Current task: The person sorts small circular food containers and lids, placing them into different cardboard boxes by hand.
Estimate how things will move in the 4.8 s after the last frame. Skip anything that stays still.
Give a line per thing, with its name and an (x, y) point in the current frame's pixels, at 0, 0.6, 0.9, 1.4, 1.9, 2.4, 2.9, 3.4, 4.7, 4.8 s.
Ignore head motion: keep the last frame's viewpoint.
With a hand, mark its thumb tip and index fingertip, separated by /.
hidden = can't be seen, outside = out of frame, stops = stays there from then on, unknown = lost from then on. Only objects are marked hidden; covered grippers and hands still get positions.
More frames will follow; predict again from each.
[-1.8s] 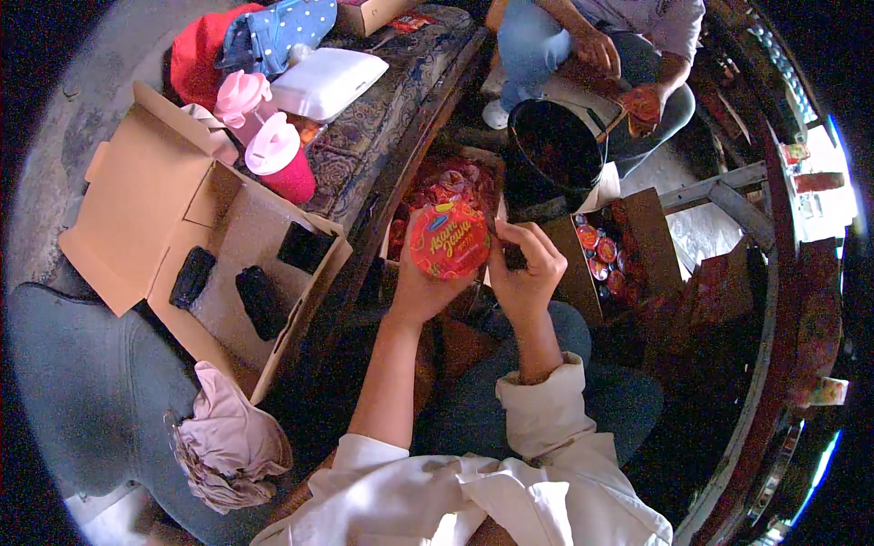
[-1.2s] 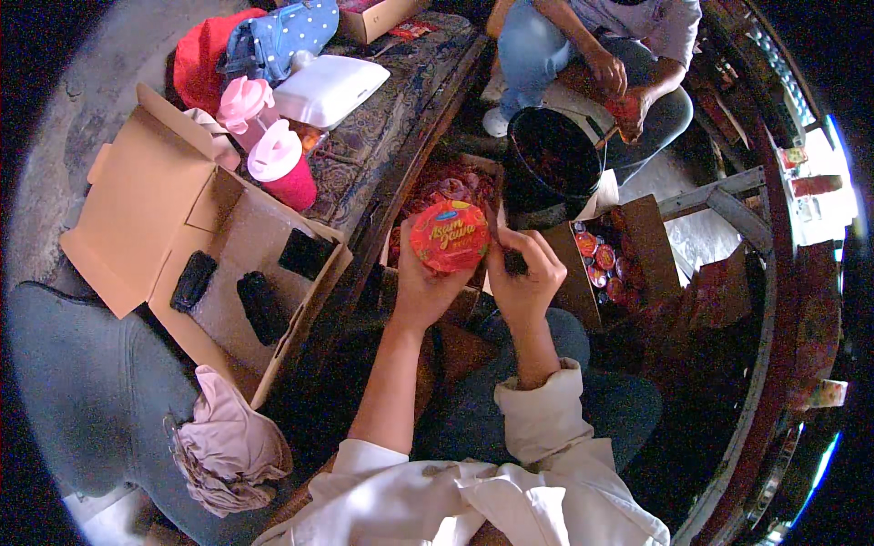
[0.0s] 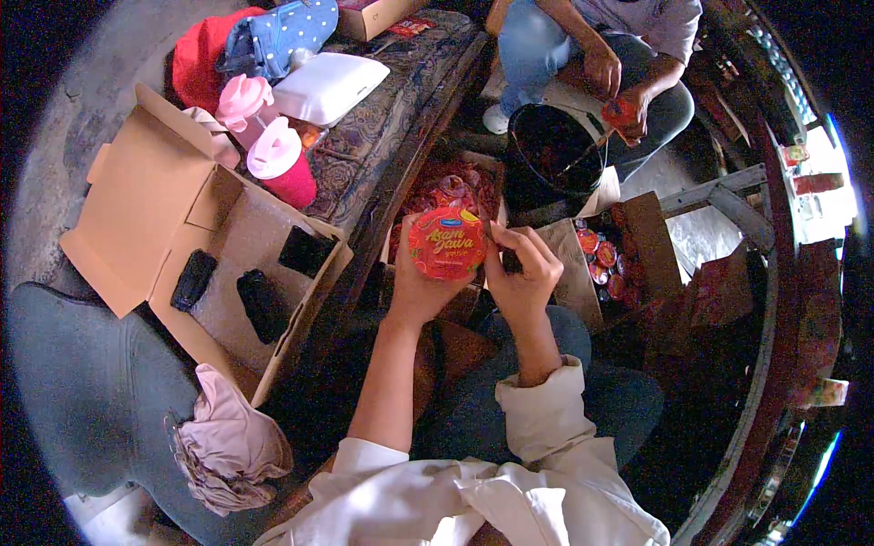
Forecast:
left hand: (480, 263)/(444, 217) (481, 260)/(435, 209) (480, 255)/(436, 208) (479, 264)/(439, 213) (478, 267)/(438, 212) (479, 269)/(440, 212) (485, 272)/(450, 214) (477, 263)/(437, 210) (469, 259)/(428, 202) (472, 260)/(433, 202)

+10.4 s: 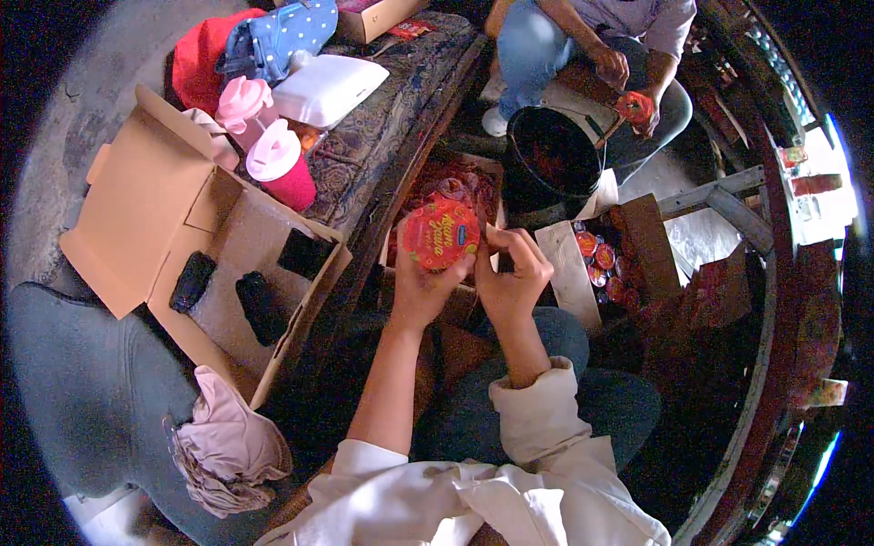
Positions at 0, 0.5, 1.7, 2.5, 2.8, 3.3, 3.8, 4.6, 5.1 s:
left hand: (474, 253)/(436, 208) (481, 261)/(448, 214) (458, 248)/(431, 205) (472, 254)/(432, 210) (468, 250)/(427, 208) (475, 258)/(435, 211) (469, 253)/(434, 210) (480, 267)/(442, 212) (486, 266)/(440, 217)

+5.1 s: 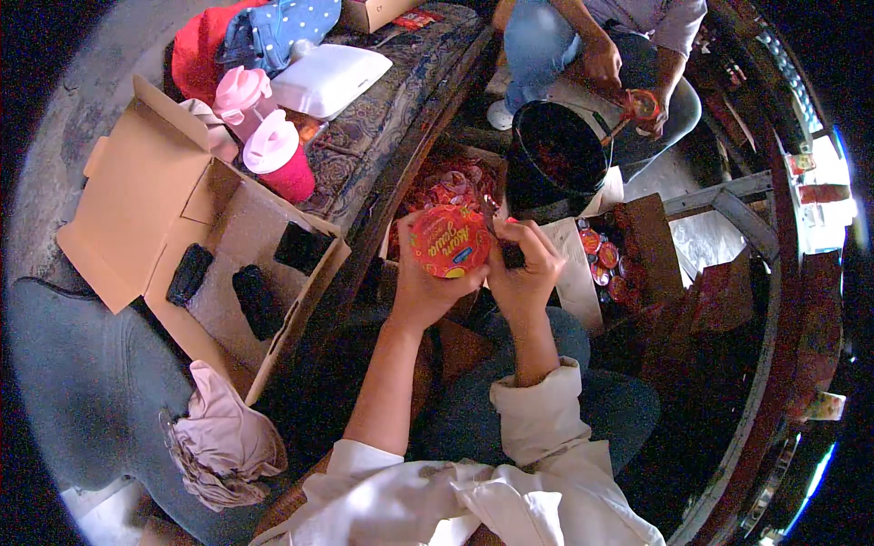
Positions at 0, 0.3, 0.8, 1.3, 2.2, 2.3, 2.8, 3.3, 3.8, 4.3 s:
small knife with dark handle: (492, 222) (493, 221) (494, 222) (501, 214) (491, 226) (491, 226) (548, 210) (489, 224) (492, 225) (527, 207)
left hand: (487, 265)/(440, 213) (486, 268)/(444, 214) (478, 271)/(456, 217) (477, 264)/(439, 204) (477, 261)/(434, 199) (478, 262)/(435, 200) (470, 252)/(430, 197) (474, 256)/(431, 199) (479, 259)/(437, 200) (478, 265)/(444, 204)
right hand: (495, 241)/(495, 222) (496, 240)/(496, 220) (499, 239)/(500, 225) (494, 232)/(502, 225) (492, 243)/(497, 231) (492, 242)/(500, 230) (535, 221)/(546, 219) (488, 241)/(494, 226) (492, 241)/(496, 226) (517, 220)/(528, 215)

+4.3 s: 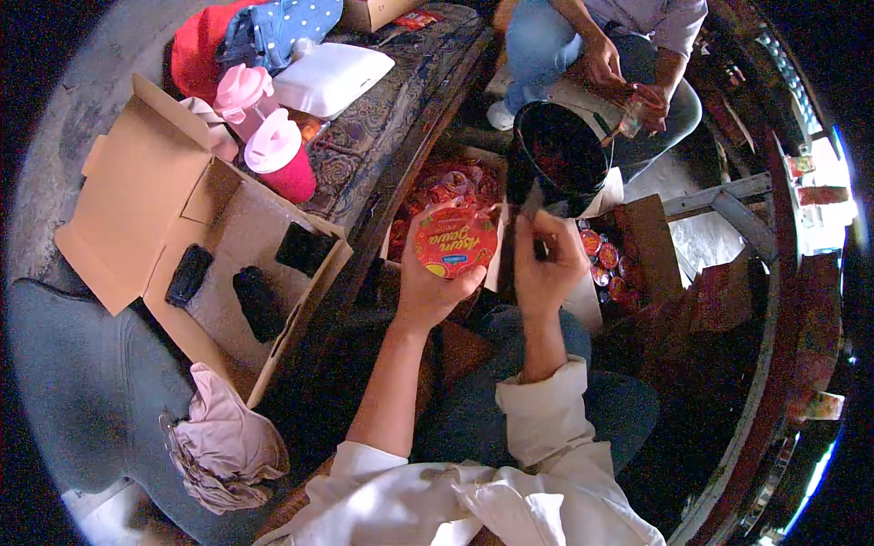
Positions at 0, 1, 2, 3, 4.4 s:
small knife with dark handle: (531, 209) (496, 233) (500, 226) (496, 228) (508, 223)
right hand: (521, 222)/(533, 217) (496, 246)/(505, 241) (498, 242)/(502, 230) (496, 243)/(500, 230) (506, 241)/(511, 228)

